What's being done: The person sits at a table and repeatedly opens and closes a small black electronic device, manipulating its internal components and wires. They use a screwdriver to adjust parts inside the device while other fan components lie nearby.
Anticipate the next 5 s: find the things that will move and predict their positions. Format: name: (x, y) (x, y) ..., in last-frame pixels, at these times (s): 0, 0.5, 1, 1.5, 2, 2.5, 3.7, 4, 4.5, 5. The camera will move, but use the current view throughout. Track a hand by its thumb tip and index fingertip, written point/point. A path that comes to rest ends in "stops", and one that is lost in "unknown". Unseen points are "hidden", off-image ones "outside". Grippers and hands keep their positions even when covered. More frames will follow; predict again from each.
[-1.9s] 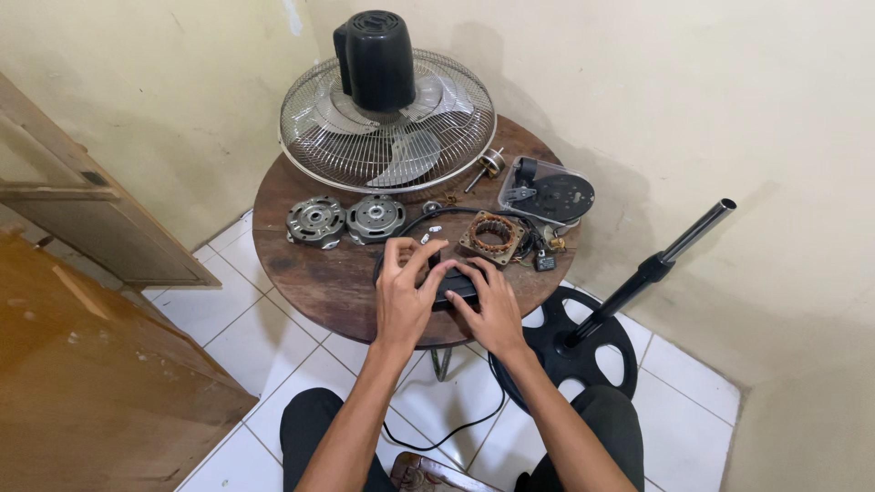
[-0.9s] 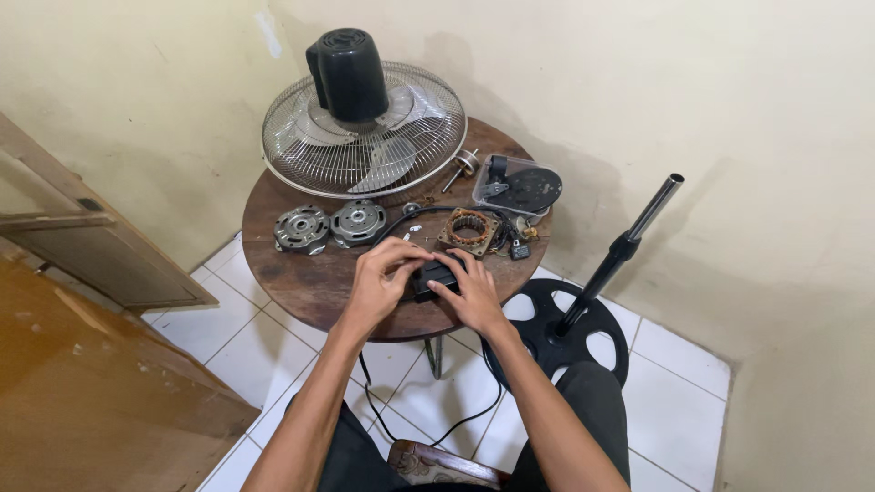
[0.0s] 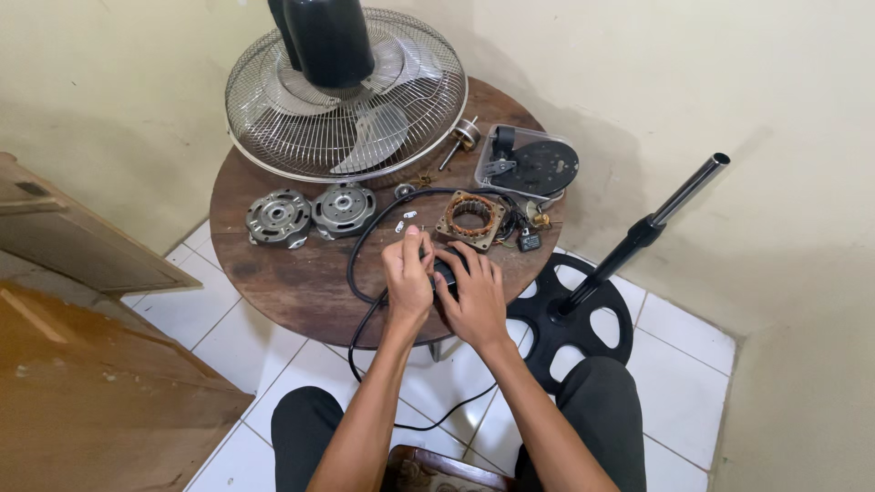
left hand: (410, 227)/(424, 262) (429, 235)/(430, 243) (438, 242)/(422, 240) (430, 258)/(436, 238) (427, 263)/(439, 244) (427, 264)/(441, 238) (439, 270)/(447, 238) (438, 260)/(422, 247) (429, 264)/(430, 247) (443, 270)/(430, 246)
right hand: (437, 278)/(439, 251) (420, 301)/(421, 282) (428, 294)/(425, 284) (431, 292)/(424, 280) (431, 291)/(429, 284) (428, 289)/(434, 283) (432, 291)/(426, 283) (431, 290)/(423, 277) (432, 292)/(426, 287) (431, 289)/(428, 279)

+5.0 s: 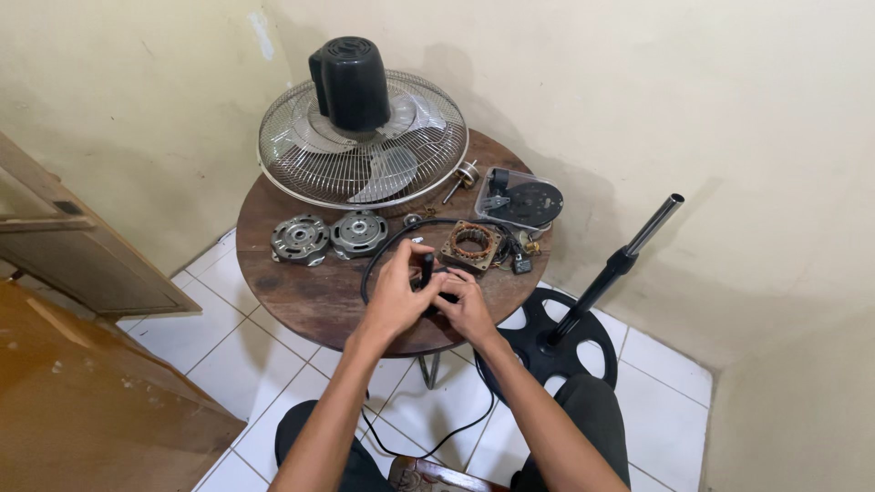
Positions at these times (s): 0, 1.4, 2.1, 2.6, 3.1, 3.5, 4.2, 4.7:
left hand: (441, 273)/(429, 252) (425, 245)/(429, 267) (429, 277)/(433, 254) (425, 275)/(433, 251) (422, 267)/(427, 245) (419, 270)/(430, 252) (434, 267)/(430, 252) (427, 271)/(438, 258)

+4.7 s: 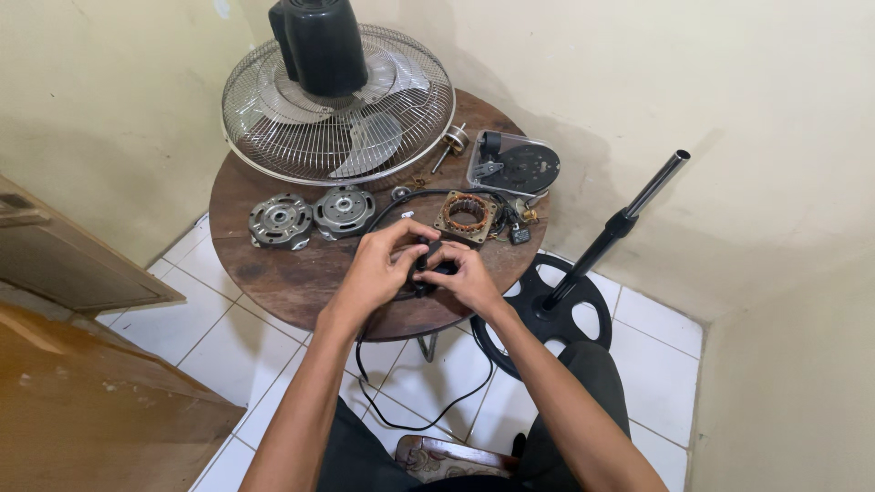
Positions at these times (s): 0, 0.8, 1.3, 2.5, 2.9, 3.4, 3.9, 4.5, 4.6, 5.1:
black-handled screwdriver: (428, 251) (420, 244) (414, 240) (410, 251) (414, 239) (416, 240) (409, 242) (365, 213) (359, 213) (397, 253)
left hand: (423, 249)/(434, 235) (430, 247)/(427, 225) (416, 245)/(419, 225) (411, 249)/(425, 234) (424, 249)/(411, 225) (418, 250)/(421, 225) (415, 250)/(417, 227) (379, 226)/(375, 221) (368, 224)/(365, 216) (411, 255)/(399, 276)
right hand: (420, 280)/(427, 272) (417, 281)/(428, 268) (421, 277)/(424, 265) (416, 279)/(421, 272) (416, 282)/(424, 276) (419, 280)/(422, 274) (412, 294)/(417, 276) (417, 298)/(415, 251) (420, 292)/(415, 251) (415, 289)/(421, 236)

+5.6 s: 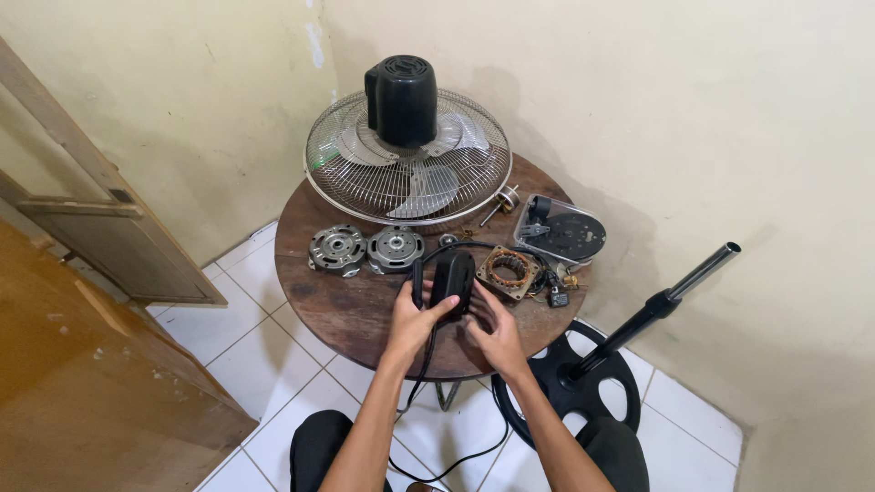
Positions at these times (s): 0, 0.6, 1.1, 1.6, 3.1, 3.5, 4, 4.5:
black fan switch box with cord: (453, 284) (476, 290) (470, 294) (456, 300) (444, 303) (446, 303) (441, 290) (462, 290)
black-handled screwdriver: (417, 282) (436, 283) (440, 282) (426, 281) (426, 283) (426, 285) (419, 271) (471, 263)
left hand: (457, 296)/(436, 283) (445, 292)/(443, 276) (469, 295)/(460, 279) (447, 289)/(440, 281) (458, 310)/(444, 300) (456, 309)/(427, 290) (454, 297)/(418, 265) (472, 274)/(469, 256)
right hand: (465, 319)/(474, 280) (493, 299)/(482, 282) (484, 306)/(476, 288) (459, 323)/(478, 280) (506, 307)/(523, 270) (512, 309)/(526, 271) (514, 306)/(541, 273) (512, 308)/(532, 277)

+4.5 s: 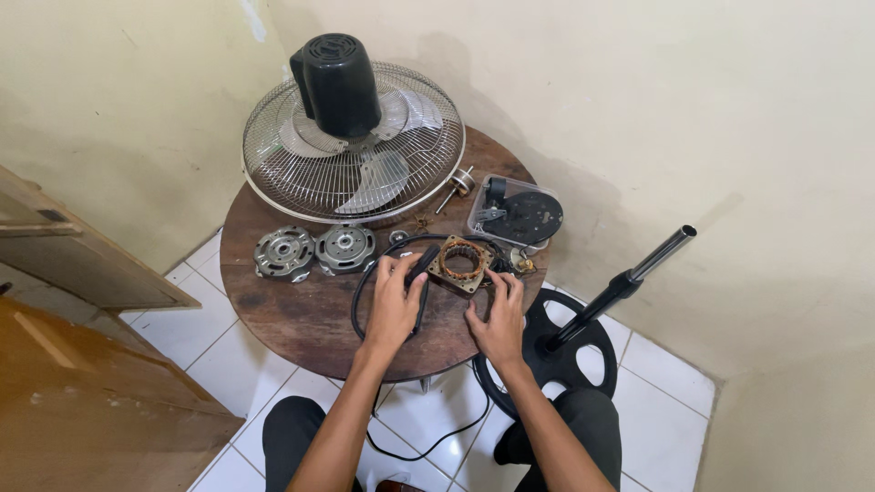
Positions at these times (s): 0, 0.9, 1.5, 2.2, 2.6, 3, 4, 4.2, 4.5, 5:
black fan switch box with cord: (413, 294) (414, 301) (386, 284) (370, 281) (373, 279) (388, 277) (395, 277) (402, 280) (405, 280) (414, 273)
black-handled screwdriver: (421, 264) (394, 283) (367, 278) (347, 270) (350, 267) (361, 271) (367, 272) (373, 269) (354, 252) (377, 280)
copper-wound motor stator: (461, 262) (460, 263) (434, 276) (426, 295) (408, 308) (386, 328) stops
left hand: (422, 275)/(419, 256) (437, 336)/(381, 286) (385, 291)/(364, 283) (352, 285)/(362, 288) (352, 281)/(365, 286) (385, 290)/(367, 274) (395, 296)/(371, 274) (371, 286)/(386, 278) (366, 276)/(362, 259) (393, 296)/(386, 281)
right hand: (471, 304)/(490, 270) (451, 294)/(488, 246) (435, 302)/(462, 251) (440, 319)/(463, 258) (430, 310)/(439, 265) (423, 295)/(416, 275) (418, 284)/(411, 277) (415, 293)/(423, 278) (418, 295)/(418, 273) (426, 287)/(429, 267)

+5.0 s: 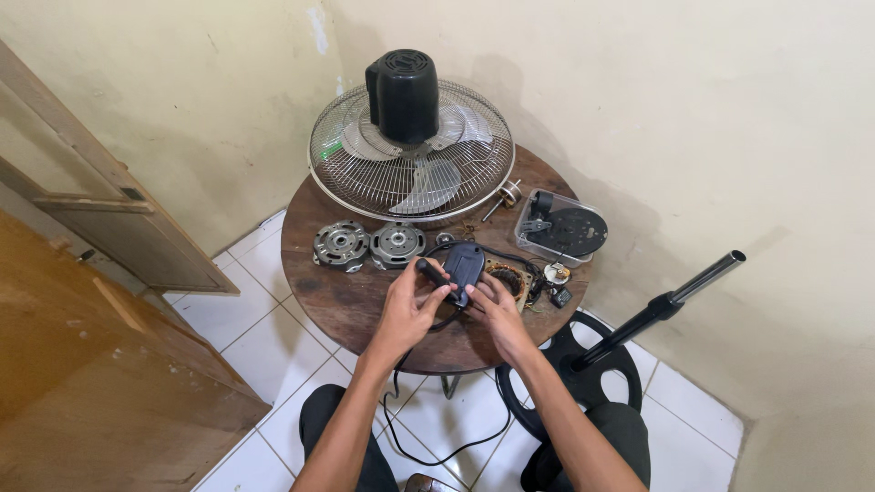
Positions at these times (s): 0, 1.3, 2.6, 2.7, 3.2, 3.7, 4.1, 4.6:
black fan switch box with cord: (463, 272) (508, 282) (504, 290) (503, 293) (502, 287) (511, 288) (513, 285) (505, 283)
black-handled screwdriver: (433, 273) (472, 317) (454, 328) (452, 326) (449, 322) (453, 301) (450, 300) (443, 296)
left hand: (447, 289)/(442, 275) (486, 321)/(486, 303) (469, 343)/(470, 320) (462, 340)/(467, 319) (459, 336)/(463, 314) (435, 284)/(442, 279) (426, 275)/(440, 286) (418, 276)/(430, 288)
right hand: (472, 287)/(473, 270) (502, 307)/(519, 270) (491, 306)/(502, 277) (494, 307)/(487, 286) (496, 307)/(499, 277) (502, 301)/(505, 279) (504, 298)/(506, 278) (496, 293)/(500, 274)

